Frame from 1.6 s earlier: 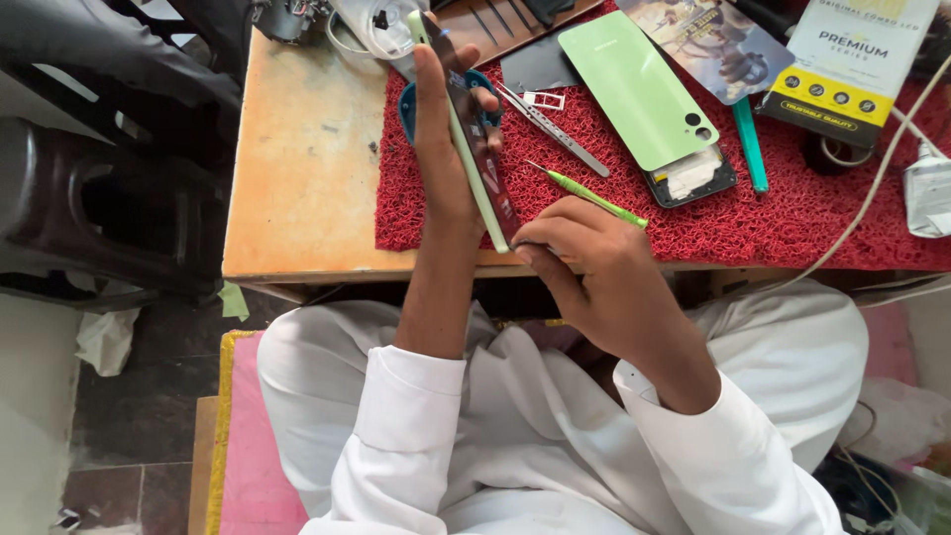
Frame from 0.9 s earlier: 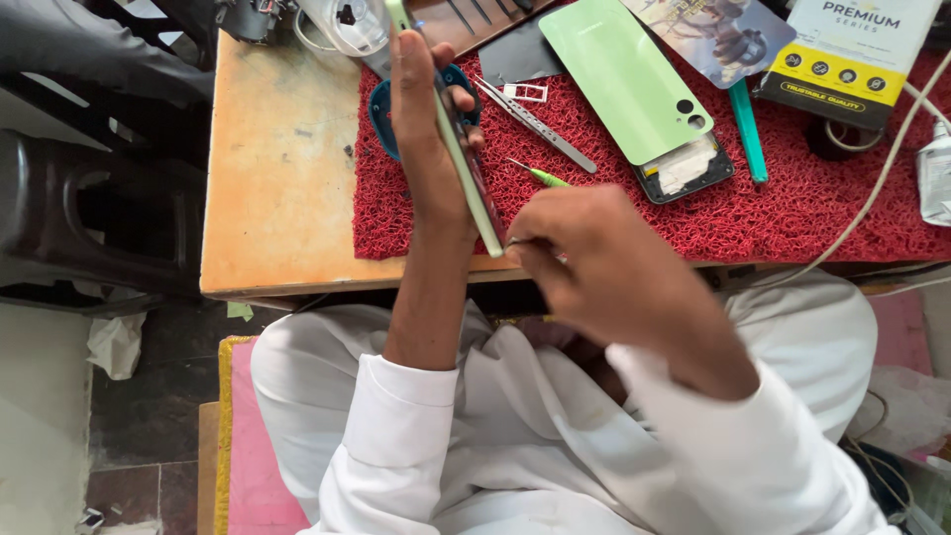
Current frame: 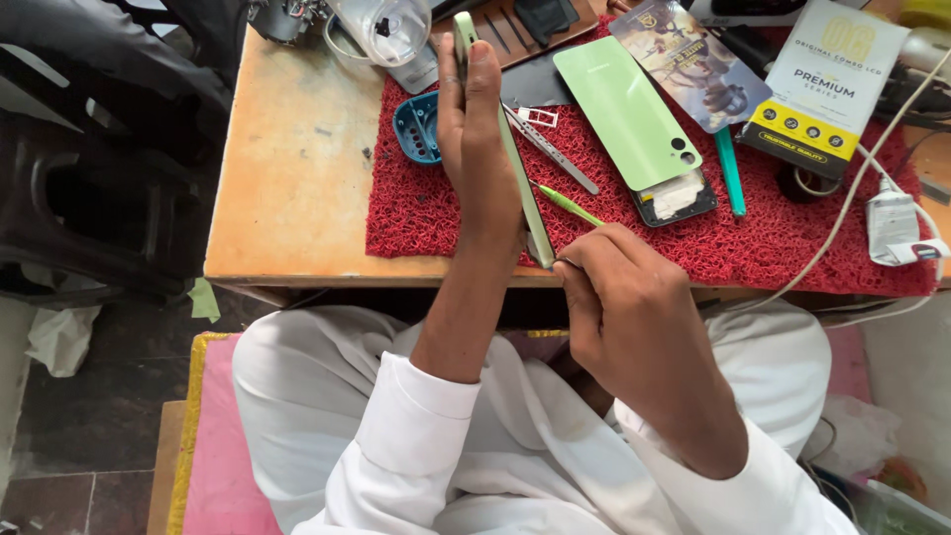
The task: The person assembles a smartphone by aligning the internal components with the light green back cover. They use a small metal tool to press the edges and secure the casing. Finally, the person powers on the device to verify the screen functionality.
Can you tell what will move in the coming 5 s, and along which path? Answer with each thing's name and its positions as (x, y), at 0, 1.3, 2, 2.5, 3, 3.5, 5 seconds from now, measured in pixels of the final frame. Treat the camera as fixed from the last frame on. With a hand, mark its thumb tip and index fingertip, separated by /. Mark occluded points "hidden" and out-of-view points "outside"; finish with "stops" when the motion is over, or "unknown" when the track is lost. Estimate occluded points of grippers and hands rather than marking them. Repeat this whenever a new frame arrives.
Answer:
light green smartphone: (507, 146) (452, 182) (454, 184) (472, 184) (464, 183) (471, 191) (478, 195)
small metal pry tool: (560, 262) (526, 281) (522, 280) (534, 287) (537, 290) (541, 292) hidden
left hand: (476, 60)/(452, 28) (365, 94)/(408, 96) (369, 92)/(423, 105) (407, 88)/(459, 112) (386, 89)/(437, 110) (393, 84)/(456, 108) (414, 95)/(474, 125)
right hand: (565, 269)/(571, 266) (532, 305)/(539, 291) (532, 300)/(534, 279) (544, 302)/(545, 285) (542, 297)/(546, 291) (547, 299)/(546, 277) (560, 317)/(554, 300)

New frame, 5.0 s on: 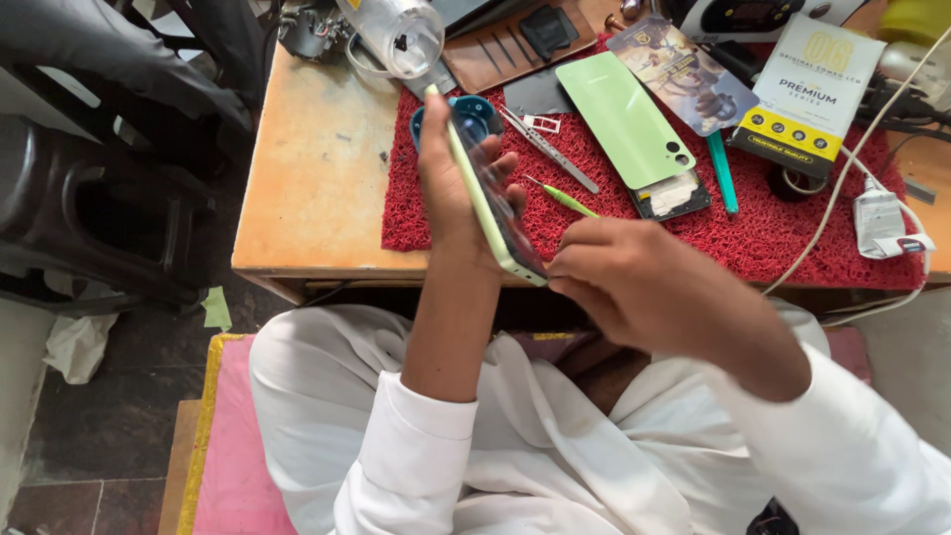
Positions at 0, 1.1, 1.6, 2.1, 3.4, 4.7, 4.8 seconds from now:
light green smartphone: (484, 190) (516, 170) (516, 196) (514, 205) (540, 212) (530, 193) (529, 192)
small metal pry tool: hidden (588, 283) (634, 266) (618, 287) (626, 283) (618, 277) (617, 275)
left hand: (427, 98)/(480, 127) (474, 113)/(467, 108) (509, 212)/(512, 167) (501, 212)/(518, 170) (527, 218)/(540, 180) (517, 205)/(529, 181) (515, 205)/(528, 180)
right hand: (561, 297)/(555, 281) (574, 299)/(563, 293) (629, 276)/(605, 274) (608, 310)/(599, 291) (622, 301)/(615, 301) (619, 264)/(613, 266) (615, 263)/(611, 265)

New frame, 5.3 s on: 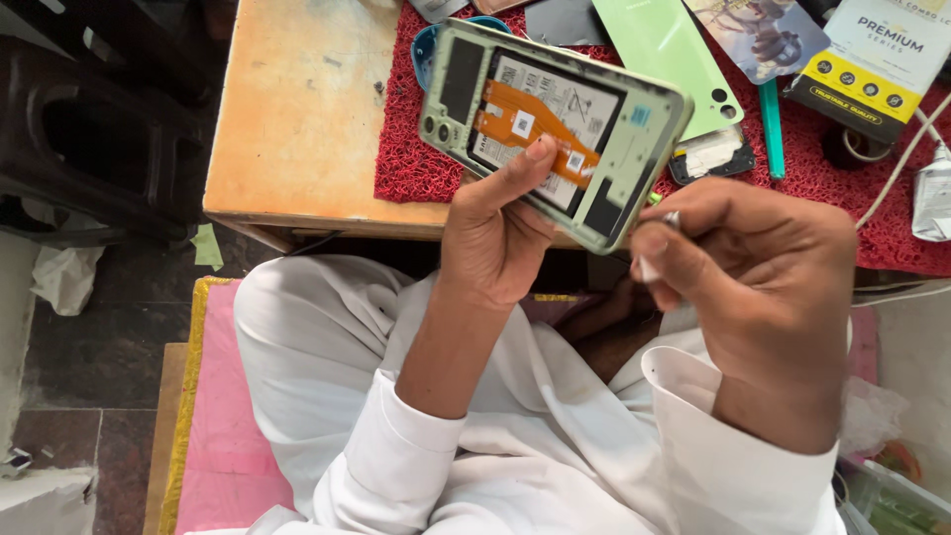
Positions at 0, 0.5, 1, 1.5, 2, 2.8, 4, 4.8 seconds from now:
light green smartphone: (548, 131) (536, 176) (551, 184) (602, 195) (596, 188) (573, 180) (487, 174) (438, 133)
small metal pry tool: (658, 245) (678, 255) (677, 283) (687, 312) (675, 288) (671, 280) (652, 256) (612, 204)
left hand: (537, 150)/(557, 120) (517, 185)/(553, 140) (526, 201)/(559, 158) (565, 202)/(597, 164) (578, 197)/(596, 160) (559, 193)/(565, 147) (522, 200)/(484, 138) (467, 137)/(497, 138)
right hand: (649, 242)/(645, 247) (659, 272)/(659, 244) (669, 308)/(662, 283) (691, 350)/(671, 331) (669, 312)/(670, 306) (656, 302)/(656, 297) (636, 271)/(642, 264) (521, 232)/(531, 216)

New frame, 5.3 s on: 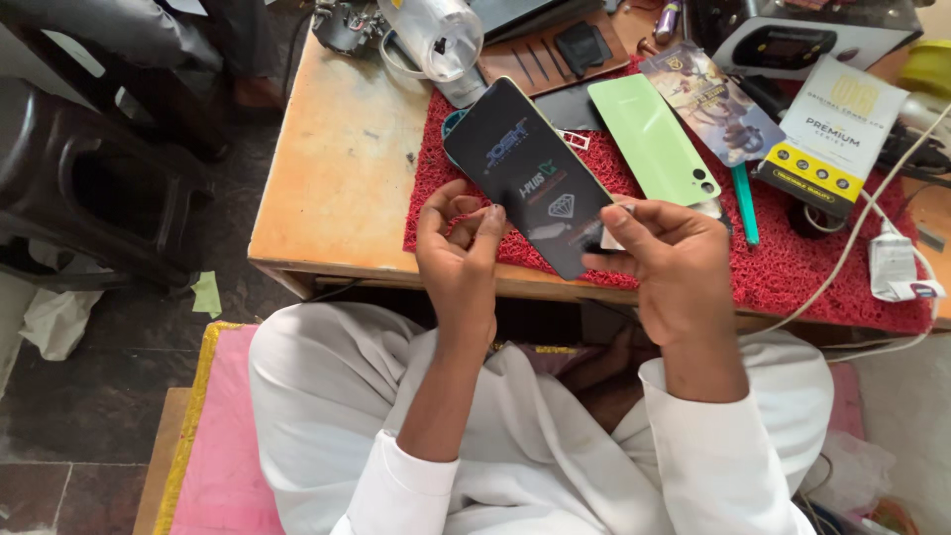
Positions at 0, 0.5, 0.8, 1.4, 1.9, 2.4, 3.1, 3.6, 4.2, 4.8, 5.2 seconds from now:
light green smartphone: (528, 175) (484, 240) (492, 249) (498, 299) (512, 299) (511, 301) (526, 304) (529, 312) (546, 290) (530, 295) (531, 297)
small metal pry tool: (614, 230) (621, 250) (605, 271) (643, 343) (660, 356) (663, 338) (667, 335) (685, 351) (691, 334) (693, 350) (694, 349)
left hand: (496, 200)/(467, 173) (467, 227)/(455, 199) (493, 249)/(471, 220) (532, 327)/(527, 274) (555, 332)/(535, 269) (567, 328)/(536, 292) (579, 336)/(550, 296) (575, 341)/(541, 285) (563, 306)/(551, 276) (560, 317)/(541, 283) (567, 321)/(549, 287)
right hand: (615, 207)/(608, 204) (601, 260)/(595, 249) (601, 286)/(606, 244) (618, 348)/(646, 298) (634, 355)/(657, 317) (632, 324)/(651, 298) (643, 335)/(657, 309) (659, 352)/(670, 332) (666, 336)/(677, 323) stops

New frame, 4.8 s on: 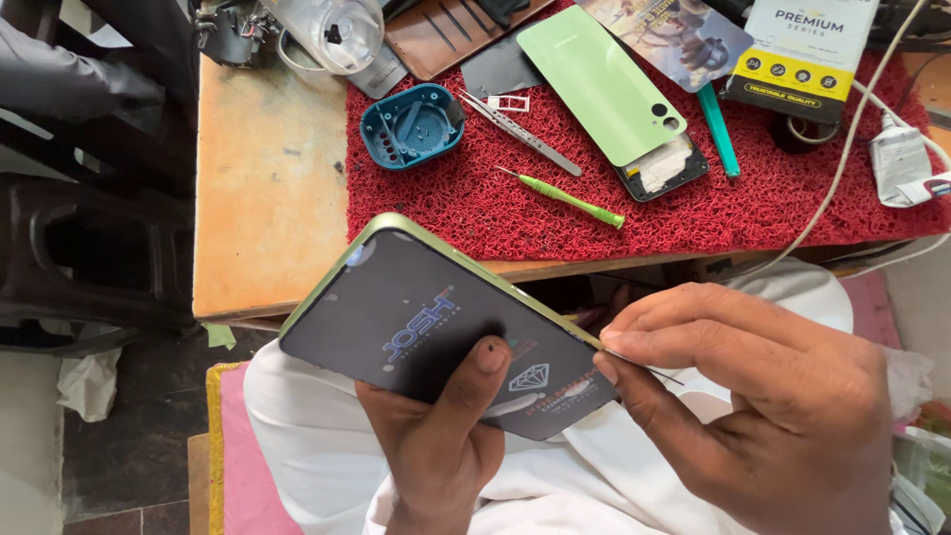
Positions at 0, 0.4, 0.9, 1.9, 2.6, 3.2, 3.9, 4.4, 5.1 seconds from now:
light green smartphone: (453, 330) (455, 332) (462, 298) (481, 263) (453, 231) (404, 201) (425, 265) (435, 286) (436, 290)
small metal pry tool: (642, 366) (643, 365) (594, 321) (580, 292) (571, 248) (534, 177) stops
left hand: (490, 349)/(464, 314) (500, 351)/(474, 315) (507, 319)/(467, 274) (522, 279)/(507, 264) (458, 227)/(446, 199) (372, 187)/(379, 154) (382, 251)/(426, 196) (386, 272)/(456, 221) (463, 353)/(415, 209)
right hand: (606, 358)/(623, 339) (607, 356)/(622, 337) (591, 340)/(604, 322) (582, 310)/(590, 297) (578, 264)/(577, 249) (510, 284)/(495, 236) (484, 390)/(453, 339) (497, 417)/(449, 357) (524, 402)/(486, 351)

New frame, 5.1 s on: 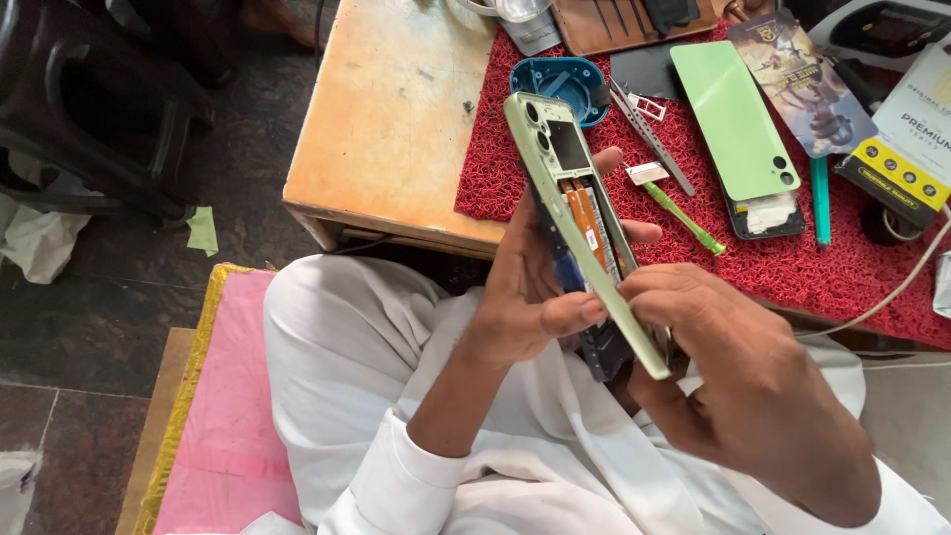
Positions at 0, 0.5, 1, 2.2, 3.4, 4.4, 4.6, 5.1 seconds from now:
light green smartphone: (585, 238) (625, 225) (634, 225) (649, 237) (663, 251) (674, 283) (680, 290) (661, 273)
left hand: (601, 305)/(580, 154) (666, 334)/(553, 145) (672, 321)/(562, 146) (684, 333)/(576, 159) (691, 352)/(599, 173) (684, 384)/(639, 186) (690, 381)/(644, 186) (694, 333)/(611, 189)
right hand: (634, 372)/(631, 310) (642, 314)/(655, 225) (680, 305)/(669, 265) (680, 325)/(697, 246) (694, 350)/(680, 304) (716, 340)/(684, 336) (712, 332)/(684, 319) (711, 371)/(708, 330)

